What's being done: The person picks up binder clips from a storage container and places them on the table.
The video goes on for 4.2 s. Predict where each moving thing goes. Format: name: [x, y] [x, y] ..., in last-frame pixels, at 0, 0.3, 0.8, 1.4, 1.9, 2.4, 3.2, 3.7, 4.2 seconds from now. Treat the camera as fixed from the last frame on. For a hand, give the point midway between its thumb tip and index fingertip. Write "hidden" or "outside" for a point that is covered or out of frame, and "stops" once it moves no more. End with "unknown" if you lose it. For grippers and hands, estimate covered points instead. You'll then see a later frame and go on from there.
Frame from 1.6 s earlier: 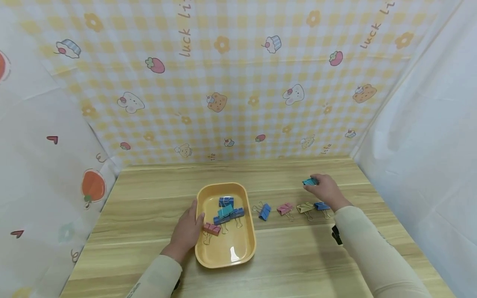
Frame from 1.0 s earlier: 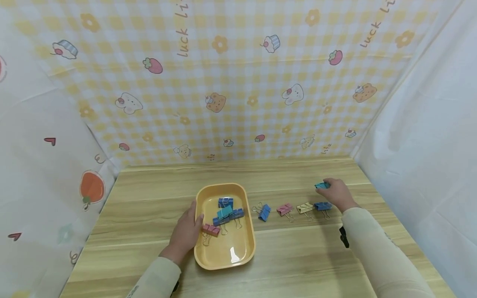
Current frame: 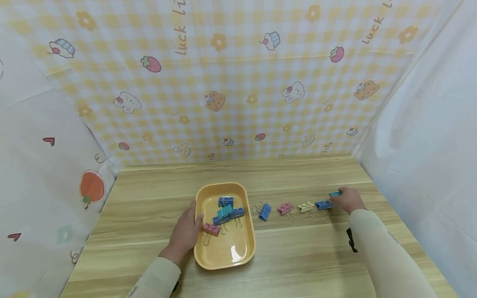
teal binder clip: [335, 195] [338, 196] [340, 199] [339, 202] [339, 202] hidden hidden [341, 204] [341, 204]
right hand: [335, 196] [338, 197] [341, 200] [340, 202] [339, 203] [340, 196] [316, 176] [292, 177] [273, 182]

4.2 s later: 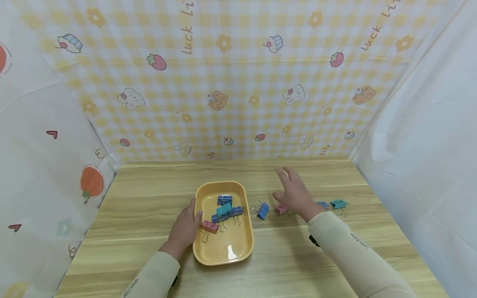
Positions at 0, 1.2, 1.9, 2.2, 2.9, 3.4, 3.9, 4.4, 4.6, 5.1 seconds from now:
right hand: [272, 182] [230, 197] [219, 211] [217, 212] [215, 214] [215, 215] [214, 214] [218, 212] [220, 213] [219, 209]

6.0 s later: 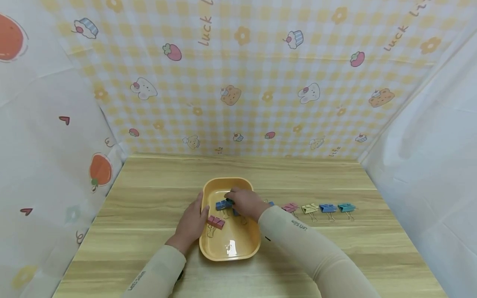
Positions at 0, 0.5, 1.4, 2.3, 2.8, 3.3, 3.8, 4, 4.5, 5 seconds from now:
teal binder clip: [230, 203] [232, 202] [237, 202] [256, 203] [273, 209] [277, 219] [275, 230] [273, 231] [271, 234] [270, 237]
right hand: [225, 203] [224, 203] [229, 204] [248, 204] [266, 210] [271, 220] [269, 230] [268, 232] [266, 235] [265, 238]

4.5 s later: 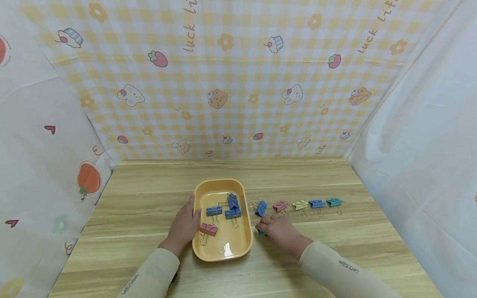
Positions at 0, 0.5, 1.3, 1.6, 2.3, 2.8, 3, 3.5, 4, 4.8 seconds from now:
right hand: [258, 233] [257, 236] [258, 236] [258, 236] [258, 226] [255, 216] [253, 212] [242, 202] [231, 200] [220, 198]

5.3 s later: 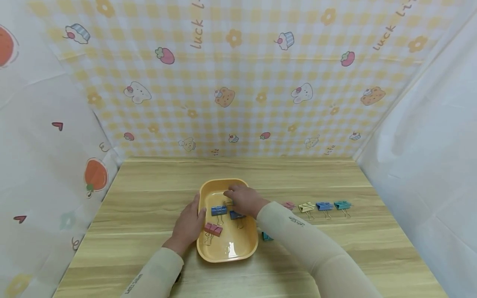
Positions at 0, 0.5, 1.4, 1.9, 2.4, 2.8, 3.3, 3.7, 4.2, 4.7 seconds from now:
blue binder clip: hidden hidden hidden hidden hidden hidden [233, 200] [235, 197] [241, 195] [249, 195]
right hand: [225, 200] [228, 201] [231, 204] [230, 204] [230, 202] [229, 200] [228, 199] [229, 197] [235, 196] [243, 196]

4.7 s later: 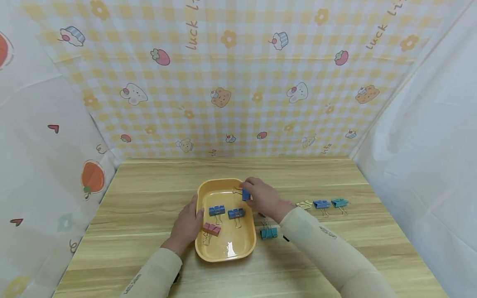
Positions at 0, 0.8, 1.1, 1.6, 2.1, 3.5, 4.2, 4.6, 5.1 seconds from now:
blue binder clip: [246, 195] [262, 196] [267, 198] [273, 203] [277, 208] [286, 223] [288, 226] stops
right hand: [240, 195] [256, 197] [262, 199] [268, 204] [272, 209] [282, 223] [286, 229] stops

